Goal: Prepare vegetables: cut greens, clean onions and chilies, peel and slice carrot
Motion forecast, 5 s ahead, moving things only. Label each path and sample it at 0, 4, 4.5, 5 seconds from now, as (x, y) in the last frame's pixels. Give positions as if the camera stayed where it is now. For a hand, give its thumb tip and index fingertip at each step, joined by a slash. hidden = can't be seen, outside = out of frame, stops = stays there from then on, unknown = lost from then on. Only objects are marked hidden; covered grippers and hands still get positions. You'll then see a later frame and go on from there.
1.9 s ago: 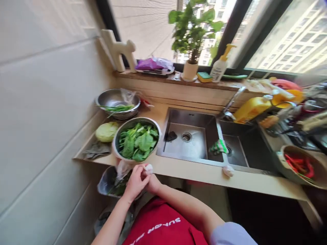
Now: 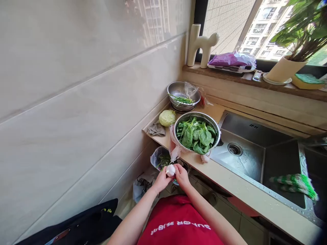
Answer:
right hand: (174, 166)/(171, 169) (147, 191)/(145, 190) (137, 210)/(134, 197) (209, 212)/(205, 211)

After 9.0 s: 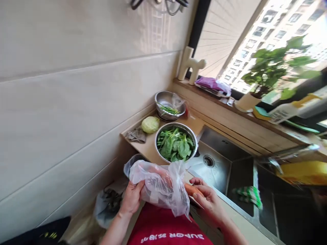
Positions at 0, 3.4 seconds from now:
orange carrot: (180, 185) (246, 172)
left hand: (149, 180)/(148, 174) (250, 165)/(247, 168)
right hand: (197, 194)/(191, 198) (245, 169)/(243, 165)

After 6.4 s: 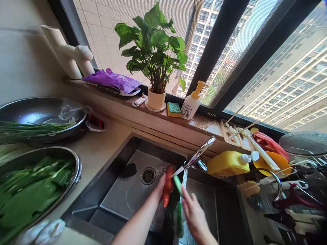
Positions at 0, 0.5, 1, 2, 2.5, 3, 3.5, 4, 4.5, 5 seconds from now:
orange carrot: hidden (160, 196) (160, 194) (160, 192) (161, 191) (163, 191) (164, 190) (163, 186) (165, 188) (160, 173)
light green scrub brush: (178, 185) (167, 172) (170, 163) (164, 185) (171, 163) (163, 192) (170, 171) (168, 174) stops
right hand: (188, 195)/(185, 183) (171, 179)/(170, 169) (171, 179)/(171, 170) (170, 184)/(169, 174) (172, 178)/(172, 171) (170, 193)/(169, 181) (174, 184)/(173, 176) (171, 186)/(171, 176) (174, 180)/(173, 171) (172, 183)/(171, 175)

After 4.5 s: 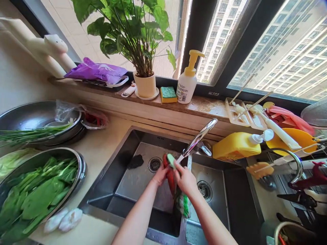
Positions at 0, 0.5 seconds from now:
orange carrot: (170, 176) (163, 162)
left hand: (171, 166)/(172, 161) (165, 160)/(163, 157)

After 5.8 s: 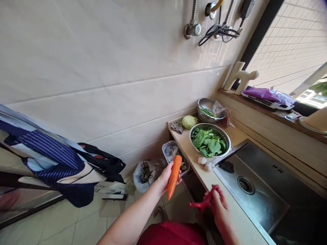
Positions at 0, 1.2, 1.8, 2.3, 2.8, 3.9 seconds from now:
orange carrot: (174, 176) (163, 166) (146, 170) (160, 157) (155, 164) (158, 163)
red vegetable peeler: (203, 203) (170, 158) (172, 157) (168, 161) (171, 157) (171, 159)
left hand: (175, 162)/(181, 169) (165, 154)/(170, 158) (154, 156)/(157, 163) (164, 149)/(167, 155) (164, 154)/(165, 160) (165, 155)/(166, 160)
right hand: (216, 192)/(213, 188) (177, 143)/(175, 147) (177, 149)/(177, 151) (179, 149)/(175, 153) (182, 148)/(179, 151) (181, 151)/(178, 153)

